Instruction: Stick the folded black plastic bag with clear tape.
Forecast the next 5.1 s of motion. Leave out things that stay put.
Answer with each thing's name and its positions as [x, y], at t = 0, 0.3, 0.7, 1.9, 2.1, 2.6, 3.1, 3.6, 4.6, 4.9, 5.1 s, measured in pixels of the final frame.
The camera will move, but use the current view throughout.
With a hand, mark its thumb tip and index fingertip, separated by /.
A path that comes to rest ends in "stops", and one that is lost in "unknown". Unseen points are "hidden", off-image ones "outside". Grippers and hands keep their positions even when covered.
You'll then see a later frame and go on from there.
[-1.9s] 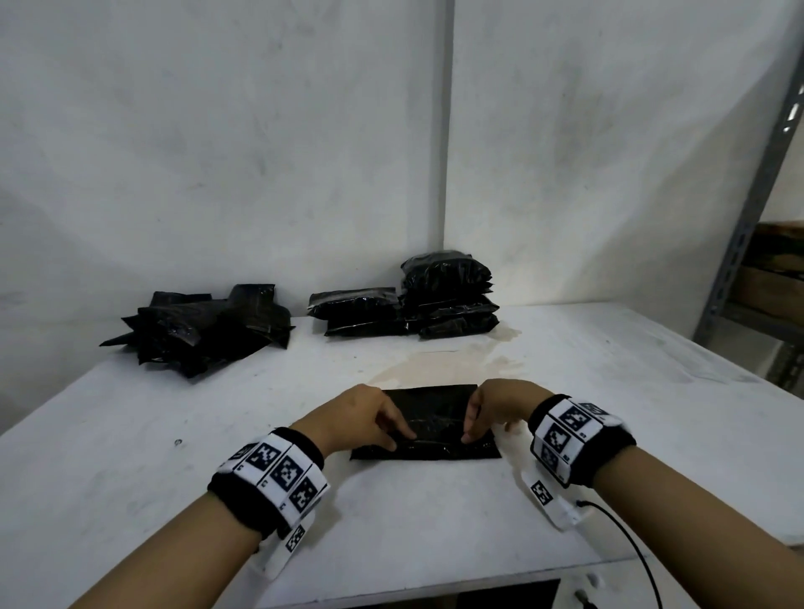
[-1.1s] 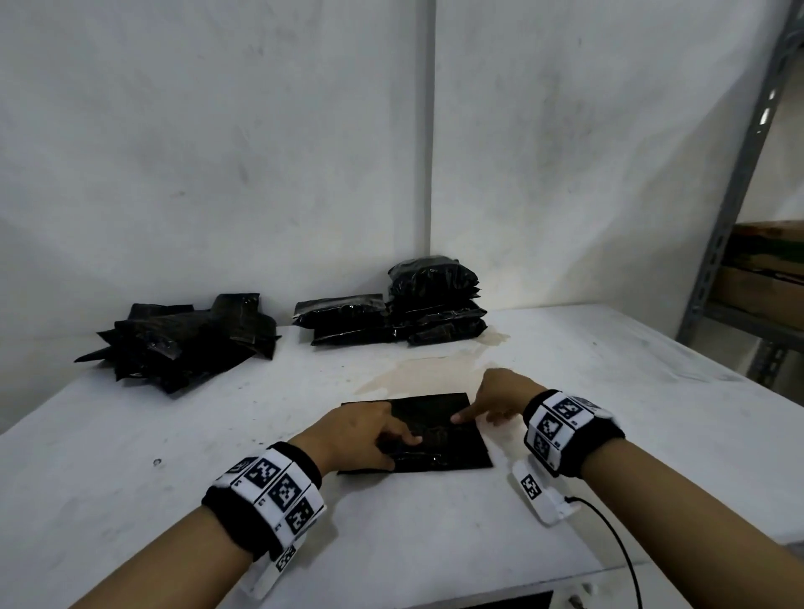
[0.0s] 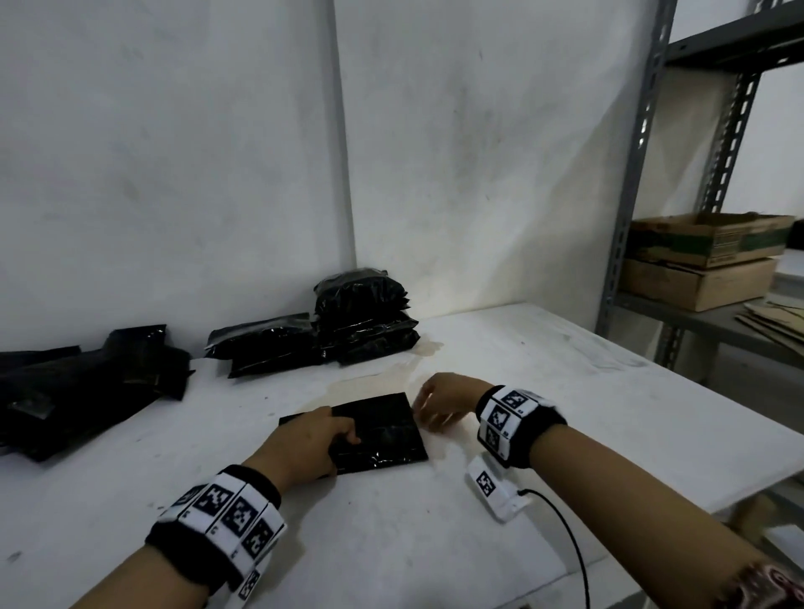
folded black plastic bag: [356, 436] [354, 430] [360, 428] [376, 426] [376, 425] [394, 422] stops
left hand: [334, 462]/[359, 437] [334, 457]/[357, 432] [348, 450]/[369, 431] [366, 442]/[384, 429] [366, 442]/[384, 429] [386, 435]/[404, 425] [386, 442]/[406, 423] [390, 432]/[407, 421] [388, 435]/[408, 421] stops
right hand: [421, 416]/[423, 411] [455, 399]/[470, 373] [498, 406]/[491, 391] [483, 392]/[482, 391] [496, 390]/[493, 387] [506, 398]/[503, 390] [504, 374]/[514, 366] [495, 372]/[509, 366] [460, 393]/[454, 378] [459, 391]/[454, 378] [466, 388]/[462, 380]

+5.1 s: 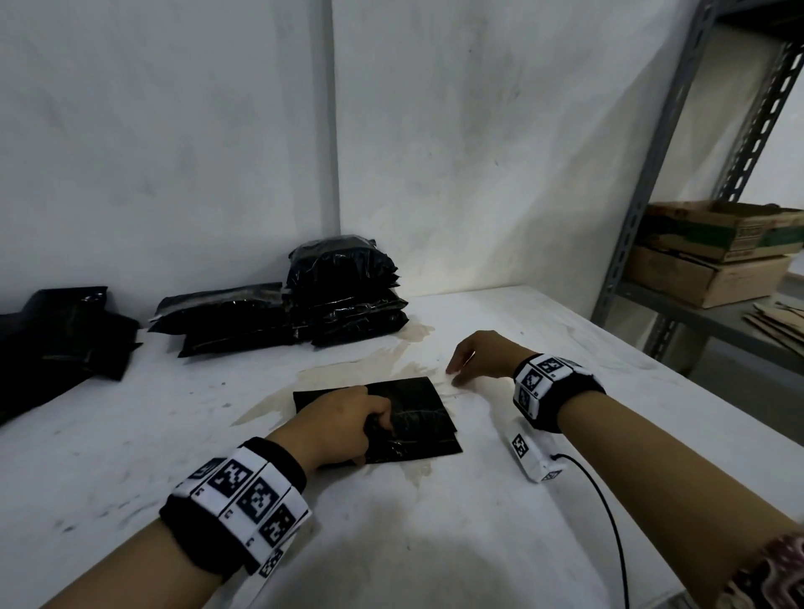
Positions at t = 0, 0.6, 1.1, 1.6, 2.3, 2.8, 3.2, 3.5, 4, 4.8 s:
right hand: [457, 384]/[453, 373] [461, 397]/[461, 388] [464, 394]/[461, 390] [462, 401]/[457, 389] [468, 389]/[464, 391] [469, 400]/[462, 391] [466, 389]/[460, 387] [466, 395]/[462, 392] [466, 390]/[462, 391] [463, 387]/[462, 385]

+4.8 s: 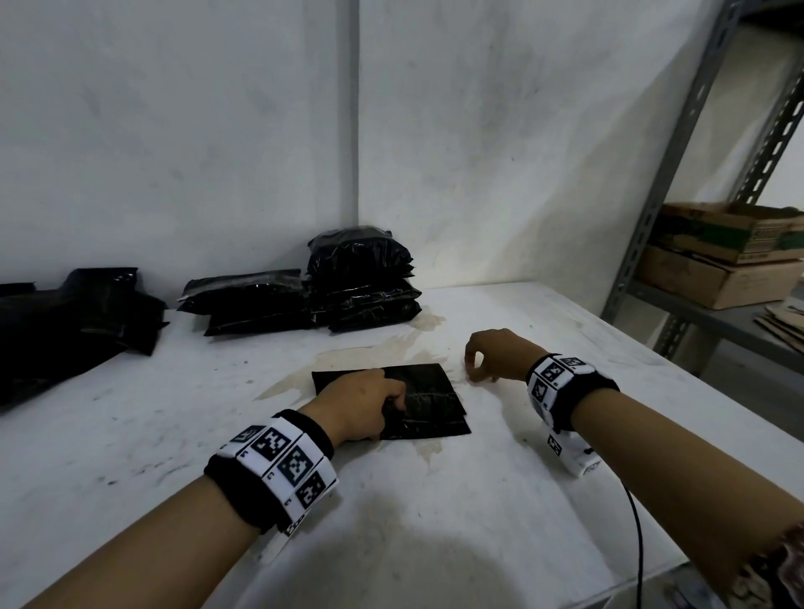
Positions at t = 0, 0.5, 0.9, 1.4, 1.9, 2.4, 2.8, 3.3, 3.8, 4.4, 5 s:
strip of clear tape: hidden hidden hidden hidden hidden hidden hidden [450, 375] [452, 376] [449, 363] [445, 345]
right hand: [474, 375]/[473, 373] [478, 381]/[471, 379] [479, 371]/[471, 375] [483, 379]/[481, 375] [490, 371]/[483, 375] [489, 377]/[485, 378] [489, 368]/[482, 368] [480, 373]/[466, 363] [480, 368]/[469, 370] [475, 337]/[459, 348] [471, 311]/[456, 316]

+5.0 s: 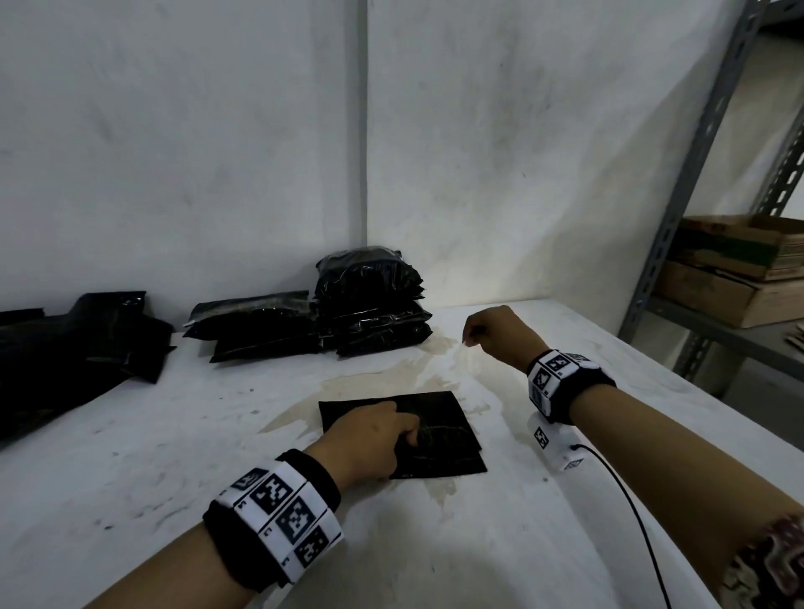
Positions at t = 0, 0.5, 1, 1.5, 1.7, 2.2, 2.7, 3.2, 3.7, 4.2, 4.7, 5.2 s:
folded black plastic bag: [401, 437] [401, 437] [402, 436] [398, 439] [378, 448] [333, 481] stops
strip of clear tape: [457, 372] [453, 331] [454, 296] [433, 256] [413, 244] [337, 289] [285, 309] [289, 331] [313, 364] [323, 444] [331, 478] [332, 482]
left hand: [389, 451]/[413, 438] [391, 447]/[412, 440] [394, 442]/[414, 434] [384, 457]/[404, 446] [362, 476]/[383, 460] [340, 472]/[332, 467] [262, 408]/[304, 421] [204, 368]/[205, 356] [213, 371]/[212, 363] [220, 461]/[221, 452] [224, 503]/[221, 503] [227, 510]/[227, 507]
right hand: [485, 336]/[469, 342] [476, 281]/[466, 283] [480, 244]/[466, 242] [448, 196]/[445, 196] [432, 191]/[431, 190] [338, 212]/[340, 210] [300, 233]/[302, 228] [331, 276]/[368, 289] [396, 371]/[404, 366] [414, 422]/[412, 426] [421, 458]/[432, 454] [423, 472]/[434, 472]

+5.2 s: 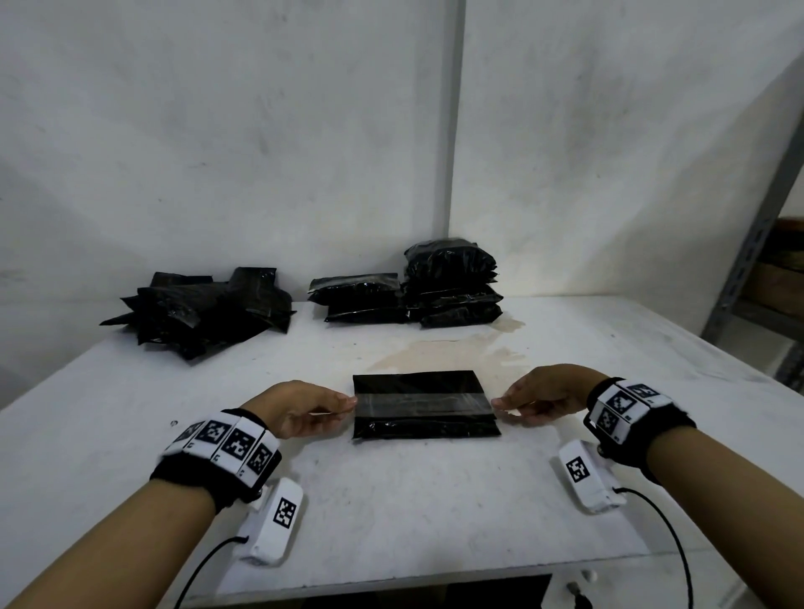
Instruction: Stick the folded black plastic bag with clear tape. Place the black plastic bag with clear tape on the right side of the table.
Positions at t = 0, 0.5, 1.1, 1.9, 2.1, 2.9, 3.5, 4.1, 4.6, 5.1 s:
folded black plastic bag: [422, 406] [422, 406] [423, 404] [408, 356] [394, 355] [381, 339] [391, 336] [412, 308] [405, 312] [404, 327]
strip of clear tape: [422, 404] [422, 413] [423, 412] [412, 372] [405, 362] [390, 354] [394, 352] [394, 321] [402, 332] [399, 342]
left hand: [352, 408]/[352, 406] [350, 423]/[349, 420] [366, 395]/[348, 417] [360, 380]/[373, 377] [364, 368]/[378, 371] [361, 362]/[371, 359] [363, 359]/[376, 359] [308, 312]/[314, 317] [347, 327]/[344, 325] [351, 338]/[357, 349]
right hand: [493, 407]/[502, 410] [490, 418]/[501, 416] [490, 424]/[500, 418] [473, 374]/[474, 374] [464, 353]/[468, 352] [453, 340]/[450, 349] [439, 330]/[424, 351] [427, 326]/[424, 319] [422, 329]/[418, 324] [419, 339]/[414, 338]

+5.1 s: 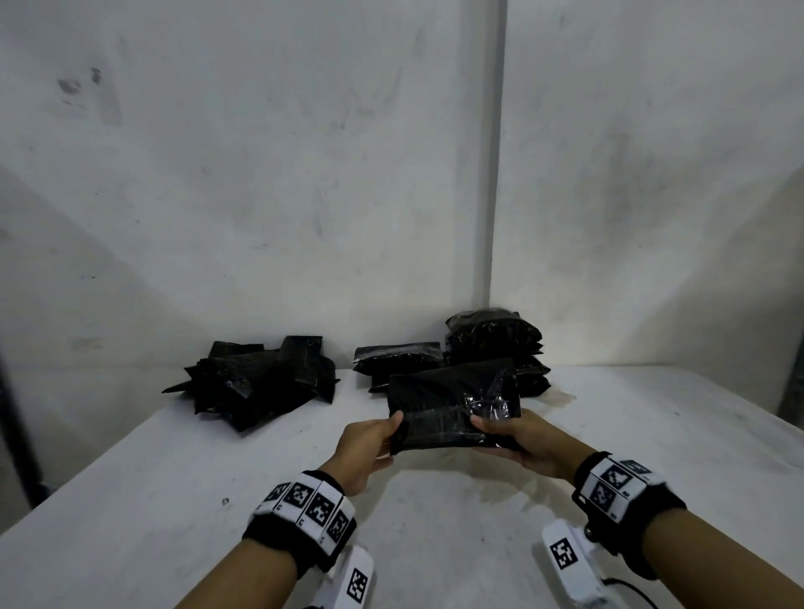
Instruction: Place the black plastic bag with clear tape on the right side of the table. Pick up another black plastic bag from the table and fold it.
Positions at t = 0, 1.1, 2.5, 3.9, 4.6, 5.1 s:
folded black plastic bag: [454, 406] [405, 393] [400, 370] stops
strip of clear tape: [450, 422] [396, 403] hidden hidden hidden hidden
black plastic bag: [301, 368] [301, 368] [293, 362] [384, 436] [482, 497] [482, 505]
left hand: [401, 417]/[406, 427] [372, 383]/[383, 394] [296, 393]/[297, 396] [342, 404]/[351, 411] [418, 400]/[441, 475] [463, 538]/[418, 438]
right hand: [471, 420]/[465, 417] [396, 415]/[379, 376] [302, 388]/[308, 363] [437, 375]/[441, 389] [514, 399]/[525, 419] [508, 437]/[512, 428]

